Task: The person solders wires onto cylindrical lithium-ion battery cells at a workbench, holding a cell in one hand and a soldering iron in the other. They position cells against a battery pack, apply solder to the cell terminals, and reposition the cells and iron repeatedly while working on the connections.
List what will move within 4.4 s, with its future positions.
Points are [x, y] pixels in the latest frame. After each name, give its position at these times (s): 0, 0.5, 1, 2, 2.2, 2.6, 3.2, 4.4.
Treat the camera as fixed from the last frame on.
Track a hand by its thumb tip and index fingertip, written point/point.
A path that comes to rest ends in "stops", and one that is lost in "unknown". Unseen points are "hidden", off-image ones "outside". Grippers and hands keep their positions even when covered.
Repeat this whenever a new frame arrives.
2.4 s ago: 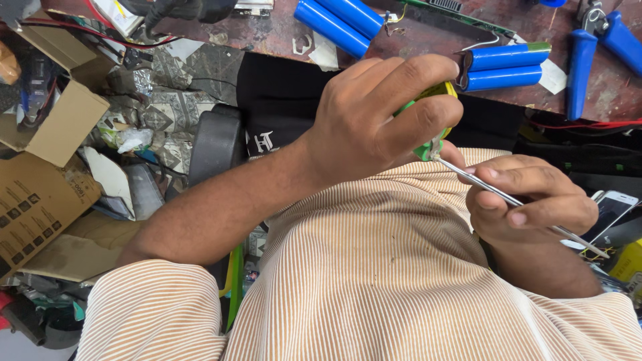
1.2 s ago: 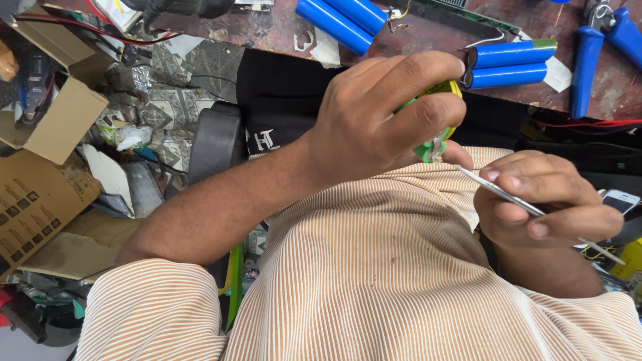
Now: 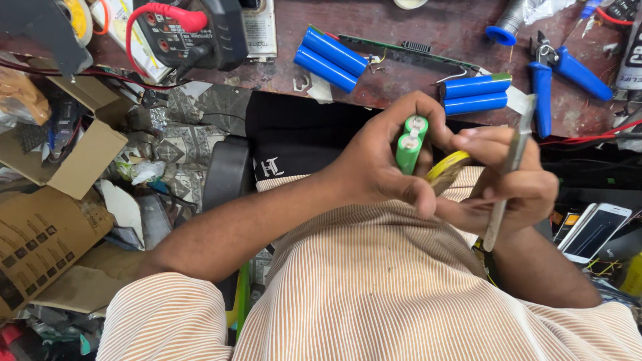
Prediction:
green battery cell pair: [410, 143] [415, 93] [358, 43] [352, 75] [381, 103] [399, 132] [412, 104] [416, 73]
round yellow flux tin: [446, 170] [478, 86] outside stops
metal tweezers: [510, 172] [539, 108] outside outside stops
blue solder wire spool: [510, 22] [510, 22] [510, 22] [510, 22] [510, 22] [517, 17] [489, 94] [493, 64]
left hand: [424, 207]/[436, 135] [426, 121]/[421, 57] [381, 58]/[360, 17] [369, 77]/[353, 56] [388, 102]/[384, 83] [402, 131]/[406, 119] [465, 115]/[446, 83] [471, 61]/[443, 51]
right hand: [415, 205]/[497, 174] [452, 106]/[520, 99] outside outside [618, 31]/[630, 21] [472, 21]/outside [465, 116]/[493, 61] [471, 68]/[500, 20]

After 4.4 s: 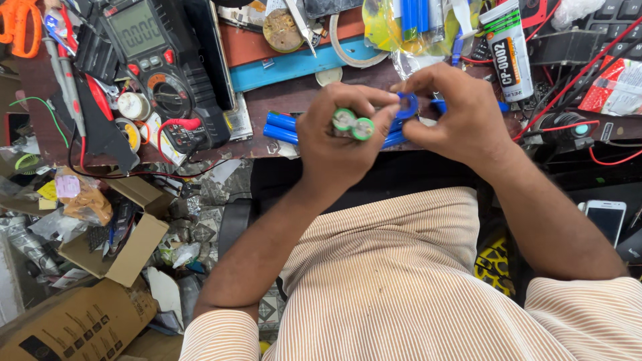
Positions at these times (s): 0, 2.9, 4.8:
green battery cell pair: [352, 125] [361, 90] [378, 138]
blue solder wire spool: [403, 108] [386, 73] [386, 73]
left hand: [389, 110]/[363, 108] [399, 84]/[368, 85] [398, 142]/[389, 101]

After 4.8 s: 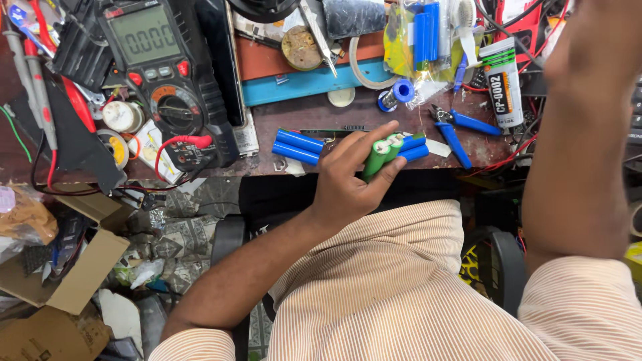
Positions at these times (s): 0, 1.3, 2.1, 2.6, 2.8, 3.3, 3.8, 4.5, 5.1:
green battery cell pair: [382, 156] [369, 148] [373, 146] [374, 146] [374, 146] [375, 146] [377, 147] [381, 154] [379, 160]
soldering iron: hidden [473, 148] [474, 147] [474, 146] [474, 145] [475, 145] [476, 145] [501, 162] [472, 178]
left hand: [401, 160]/[395, 121] [384, 150]/[367, 113] [390, 151]/[368, 112] [391, 153]/[370, 113] [392, 153]/[371, 113] [391, 153]/[371, 112] [395, 152]/[372, 120] [399, 158]/[380, 138] [396, 164]/[378, 149]
right hand: outside [460, 149]/[473, 128] [458, 152]/[476, 132] [460, 151]/[477, 132] [462, 151]/[480, 133] [459, 147]/[475, 130] [459, 144]/[480, 131] [499, 180]/[516, 154] [459, 180]/[475, 172]

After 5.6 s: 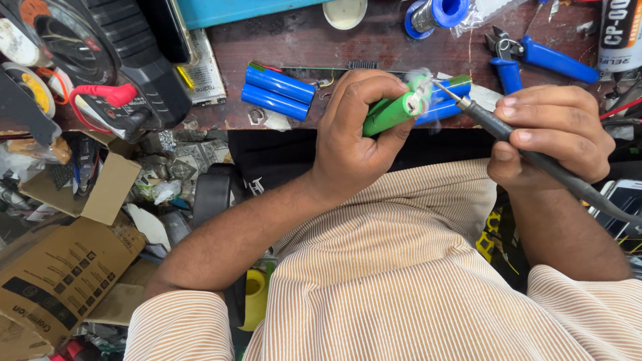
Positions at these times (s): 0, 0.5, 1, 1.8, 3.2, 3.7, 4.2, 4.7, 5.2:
soldering iron: [516, 139] [513, 140] [512, 141] [538, 125] [555, 109] [528, 134] [523, 134] [525, 132] [559, 121]
left hand: [420, 116]/[400, 94] [418, 118]/[398, 93] [421, 117]/[399, 89] [423, 114]/[400, 93] [425, 114]/[402, 93] [423, 117]/[399, 95] [424, 118]/[399, 95] [423, 117]/[399, 95] [416, 117]/[398, 79]
right hand: [493, 138]/[521, 128] [491, 137]/[518, 128] [491, 140]/[516, 133] [516, 134]/[550, 118] [535, 125]/[572, 100] [513, 146]/[539, 130] [502, 140]/[528, 129] [507, 140]/[535, 127] [548, 147]/[580, 119]

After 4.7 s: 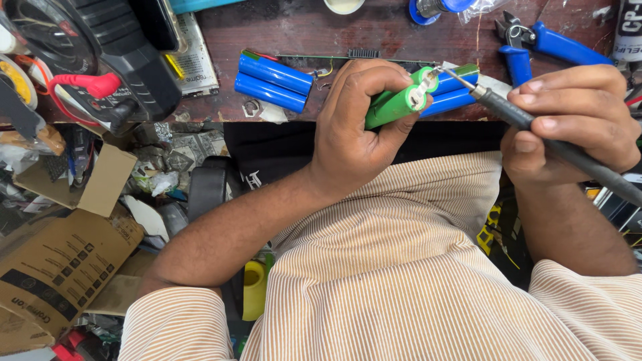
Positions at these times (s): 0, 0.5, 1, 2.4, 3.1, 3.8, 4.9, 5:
green battery cell pair: [400, 100] [394, 94] [288, 24] [302, 35] [286, 2] [276, 19] stops
soldering iron: [532, 124] [567, 113] [581, 80] [546, 89] [535, 79] [487, 88] [530, 89] [528, 93]
left hand: [425, 109]/[401, 86] [418, 109]/[400, 68] [307, 33]/[292, 9] [295, 33]/[292, 18] outside [357, 74]/[337, 75] [425, 111]/[422, 107] [422, 114]/[420, 108]
right hand: [512, 133]/[541, 119] [554, 140]/[590, 111] [561, 120]/[592, 85] [473, 116]/[509, 126] [452, 113]/[498, 124] [415, 114]/[460, 130] [433, 109]/[487, 122] [433, 110]/[485, 123]

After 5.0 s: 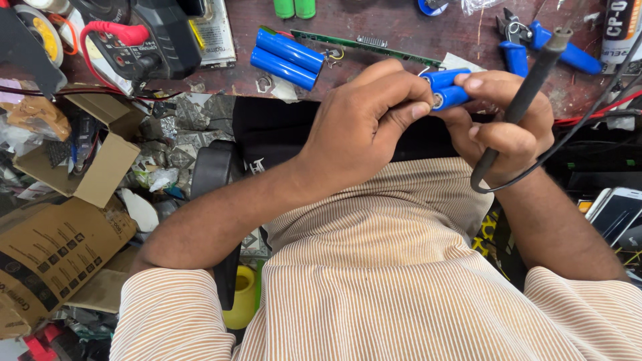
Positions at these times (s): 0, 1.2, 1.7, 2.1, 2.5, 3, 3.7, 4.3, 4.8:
soldering iron: [525, 95] [476, 104] [460, 84] [467, 79] [470, 88] [528, 78] [527, 84] [534, 83] [543, 81]
blue battery cell pair: [448, 88] [431, 90] [426, 90] [424, 85] [426, 81] [450, 77] [450, 81] stops
thin flux applicator stick: hidden hidden hidden hidden [366, 69] [403, 98] [404, 94] stops
left hand: [424, 107]/[423, 101] outside unknown
right hand: [435, 110]/[484, 121] [406, 114]/[447, 125] [402, 112]/[441, 122] [402, 107]/[441, 114] [405, 101]/[446, 117] [434, 100]/[489, 112] [435, 105]/[491, 116] [438, 105]/[495, 115] [442, 106]/[501, 115]

